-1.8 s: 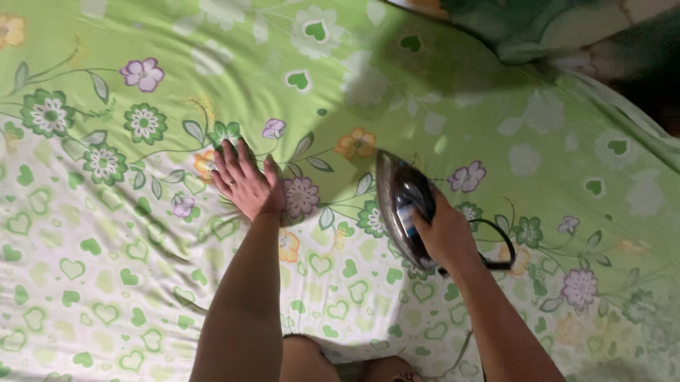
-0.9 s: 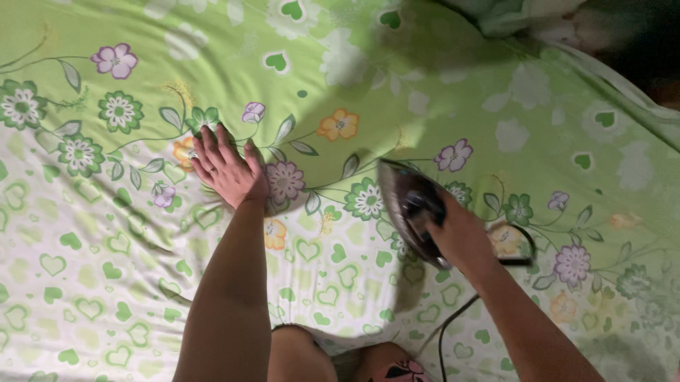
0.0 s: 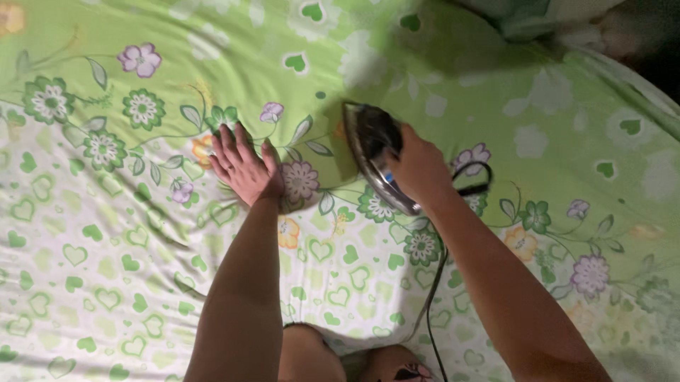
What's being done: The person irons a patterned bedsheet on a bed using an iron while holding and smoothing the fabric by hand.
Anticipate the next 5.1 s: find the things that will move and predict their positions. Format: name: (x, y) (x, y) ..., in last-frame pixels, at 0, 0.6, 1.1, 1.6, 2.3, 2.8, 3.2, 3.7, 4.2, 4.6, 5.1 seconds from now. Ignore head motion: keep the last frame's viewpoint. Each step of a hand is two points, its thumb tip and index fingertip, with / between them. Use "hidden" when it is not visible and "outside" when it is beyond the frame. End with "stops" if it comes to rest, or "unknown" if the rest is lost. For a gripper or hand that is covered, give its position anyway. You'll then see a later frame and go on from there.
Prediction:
black and silver corded clothes iron: (378, 154) (431, 205) (412, 99) (382, 113) (408, 75) (398, 61) (381, 91) (385, 47) (396, 57) (421, 115) (387, 70)
right hand: (385, 153)/(401, 130) (442, 217)/(464, 196) (424, 98)/(438, 66) (397, 116)/(409, 81) (421, 78)/(437, 38) (405, 56)/(415, 23) (395, 89)/(404, 54) (394, 36)/outside (404, 50)/(427, 8) (433, 116)/(446, 95) (399, 63)/(421, 20)

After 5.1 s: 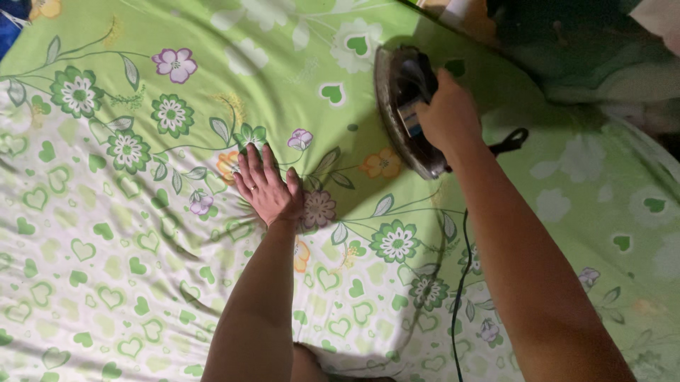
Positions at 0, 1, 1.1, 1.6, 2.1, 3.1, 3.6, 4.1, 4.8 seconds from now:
black and silver corded clothes iron: (410, 108) (413, 163) (411, 162) (386, 120) (373, 103) (387, 86) (407, 126) (425, 98) (442, 89)
left hand: (291, 169)/(264, 145) (289, 167)/(262, 143) (290, 167)/(262, 143) (285, 167)/(258, 143) (285, 166)/(257, 140) (281, 163)/(254, 138) stops
right hand: (423, 103)/(448, 65) (422, 169)/(440, 138) (421, 168)/(441, 142) (392, 117)/(414, 86) (380, 104)/(398, 80) (394, 77)/(416, 53) (414, 119)/(438, 103) (436, 94)/(466, 65) (456, 77)/(481, 49)

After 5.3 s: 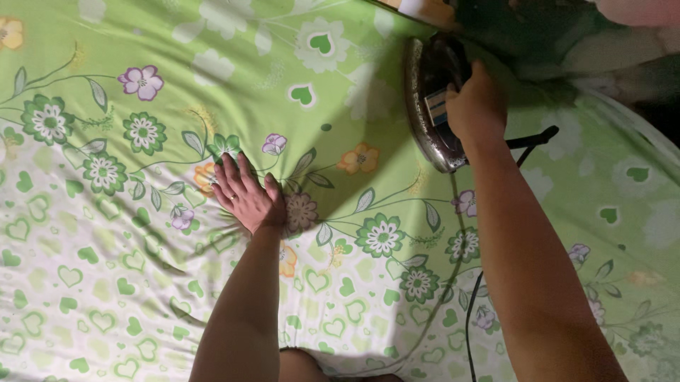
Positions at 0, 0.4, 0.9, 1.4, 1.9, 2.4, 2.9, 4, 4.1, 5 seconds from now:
black and silver corded clothes iron: (440, 100) (437, 102) (433, 97) (450, 164) (415, 120) (403, 74) (412, 161) (362, 127) (329, 100) (369, 131)
left hand: (267, 175)/(239, 154) (269, 175)/(241, 154) (268, 172)/(240, 153) (268, 170)/(238, 151) (270, 173)/(242, 153) (272, 174)/(243, 154) (276, 175)/(246, 153) (272, 178)/(242, 157) (274, 179)/(243, 158) (280, 182)/(248, 160)
right hand: (450, 87)/(472, 66) (446, 90)/(468, 67) (444, 85)/(471, 57) (458, 160)/(481, 139) (420, 112)/(448, 88) (411, 61)/(437, 33) (417, 157)/(436, 139) (366, 122)/(382, 102) (331, 92)/(346, 71) (374, 128)/(388, 107)

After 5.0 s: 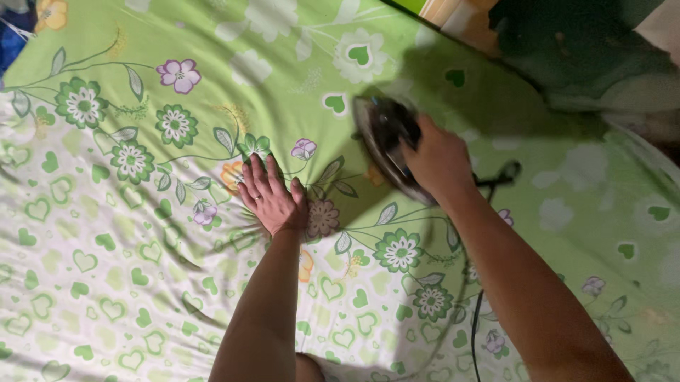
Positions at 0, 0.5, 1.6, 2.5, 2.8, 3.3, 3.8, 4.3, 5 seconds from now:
black and silver corded clothes iron: (395, 145) (397, 139) (477, 141) (487, 120) (461, 163) (458, 147) (433, 214) (492, 137) (469, 193)
left hand: (297, 182)/(269, 157) (295, 180)/(270, 155) (290, 179)/(266, 155) (285, 176)/(260, 152) (283, 172)/(258, 150) (283, 169)/(257, 147) (279, 166)/(253, 144) stops
right hand: (401, 143)/(418, 124) (403, 141)/(419, 118) (486, 137)/(515, 111) (501, 113)/(532, 84) (470, 162)/(489, 135) (473, 143)/(493, 115) (445, 223)/(451, 193) (502, 128)/(528, 101) (489, 204)/(498, 176)

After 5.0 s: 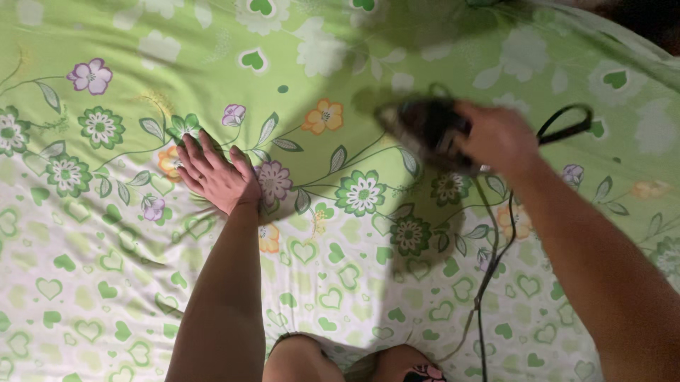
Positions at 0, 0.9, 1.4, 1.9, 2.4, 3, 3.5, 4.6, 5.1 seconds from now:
black and silver corded clothes iron: (433, 133) (436, 192) (499, 113) (474, 183) (503, 118) (496, 281) (484, 208) (487, 274) (574, 197)
left hand: (231, 145)/(200, 130) (229, 142)/(195, 127) (327, 164)/(302, 135) (380, 176)/(360, 143) (376, 178)/(361, 142) (370, 182)/(349, 145) (364, 169)/(338, 132) (369, 164)/(334, 126) (372, 163)/(337, 125)
right hand: (455, 138)/(458, 107) (456, 202)/(458, 173) (525, 109)/(565, 69) (487, 188)/(499, 154) (523, 105)/(541, 77) (517, 311)/(508, 291) (501, 214)/(513, 184) (503, 289)/(505, 260) (594, 194)/(609, 179)

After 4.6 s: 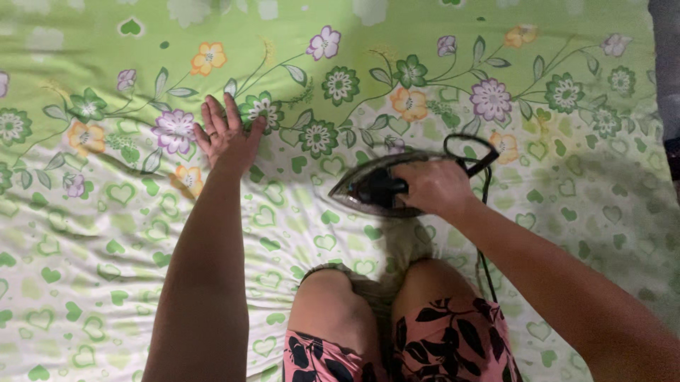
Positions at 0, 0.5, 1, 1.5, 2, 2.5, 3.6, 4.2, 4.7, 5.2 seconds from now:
black and silver corded clothes iron: (385, 187) (441, 106) (440, 140) (462, 143) (504, 132) (446, 133) outside (377, 6) outside outside
left hand: (263, 120)/(224, 94) (266, 119)/(227, 94) (351, 152)/(337, 125) (354, 151)/(337, 124) (353, 152)/(334, 124) (334, 129)/(310, 105) (311, 100)/(280, 72) (303, 101)/(277, 75) (242, 100)/(209, 85) (242, 107)/(211, 89)
right hand: (400, 195)/(396, 171) (451, 97)/(462, 82) (459, 136)/(465, 119) (477, 141)/(480, 120) (525, 125)/(537, 112) (461, 129)/(463, 110) outside outside outside outside

